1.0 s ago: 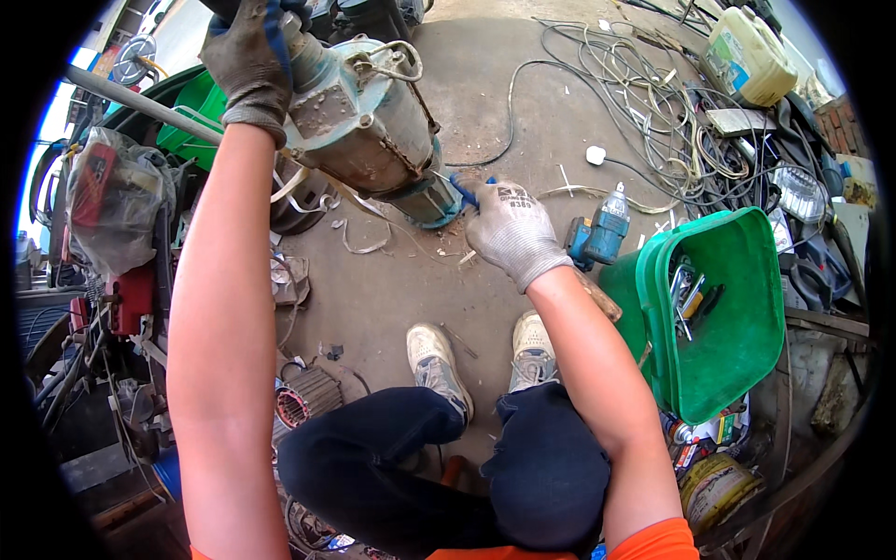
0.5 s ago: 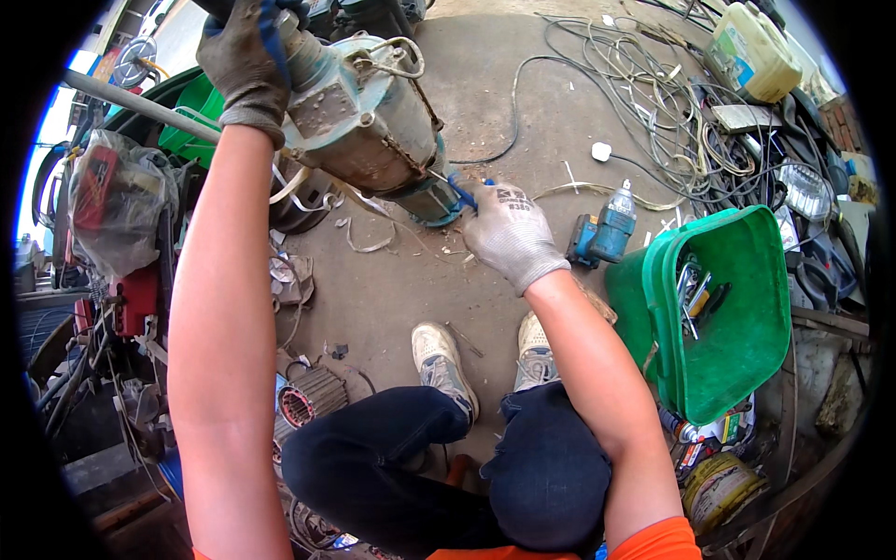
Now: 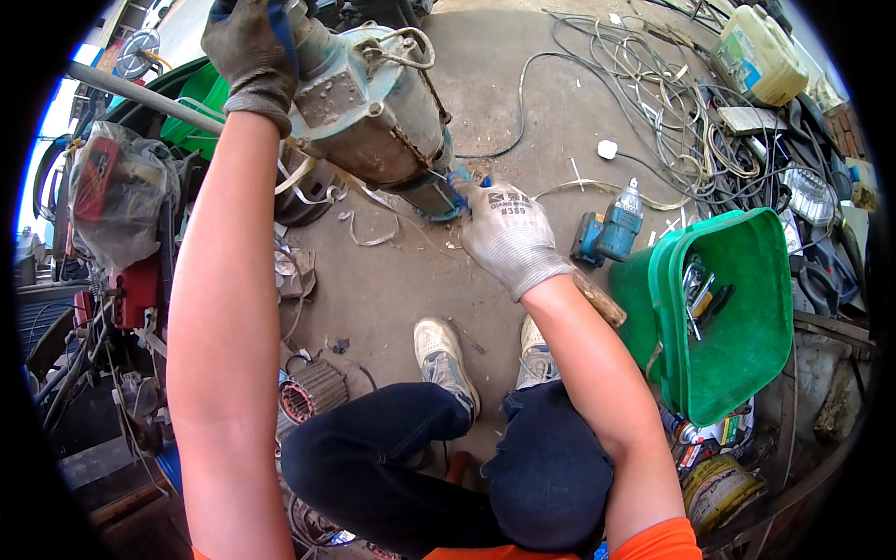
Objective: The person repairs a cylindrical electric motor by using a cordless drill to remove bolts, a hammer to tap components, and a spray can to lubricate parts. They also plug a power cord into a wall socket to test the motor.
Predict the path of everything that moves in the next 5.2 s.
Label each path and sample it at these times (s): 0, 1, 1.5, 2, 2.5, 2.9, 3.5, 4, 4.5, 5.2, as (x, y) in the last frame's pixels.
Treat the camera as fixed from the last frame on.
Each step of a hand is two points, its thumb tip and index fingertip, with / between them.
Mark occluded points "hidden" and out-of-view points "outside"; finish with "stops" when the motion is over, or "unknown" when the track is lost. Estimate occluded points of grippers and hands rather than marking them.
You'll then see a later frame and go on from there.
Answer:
wooden-handled tool with thin metal tip: (539, 252) (519, 257) (496, 273) (495, 275) (448, 286) (434, 292) (482, 282) (581, 246) (521, 241) (515, 248)
right hand: (474, 211)/(465, 185) (471, 214)/(466, 189) (456, 213)/(458, 195) (458, 211)/(464, 194) (424, 202)/(427, 190) (425, 200)/(418, 198) (445, 204)/(447, 191) (536, 184)/(543, 185) (467, 193)/(476, 183) (462, 201)/(474, 197)

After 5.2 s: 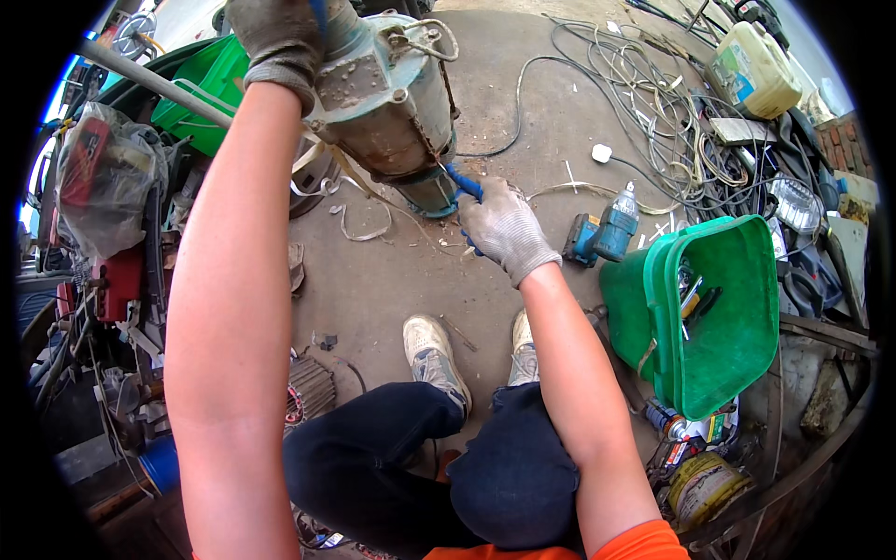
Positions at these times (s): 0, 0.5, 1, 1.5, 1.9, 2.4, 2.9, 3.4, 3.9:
wooden-handled tool with thin metal tip: (515, 245) (523, 246) (511, 239) (507, 232) (536, 228) (543, 218) (572, 168) (536, 229) (510, 246)
right hand: (465, 196)/(475, 194) (482, 190)/(482, 191) (465, 192)/(474, 192) (466, 188)/(463, 179) (472, 177)/(469, 173) (474, 176)/(474, 179) (468, 163)/(463, 162) (463, 175)/(462, 174) (456, 196)/(462, 189)

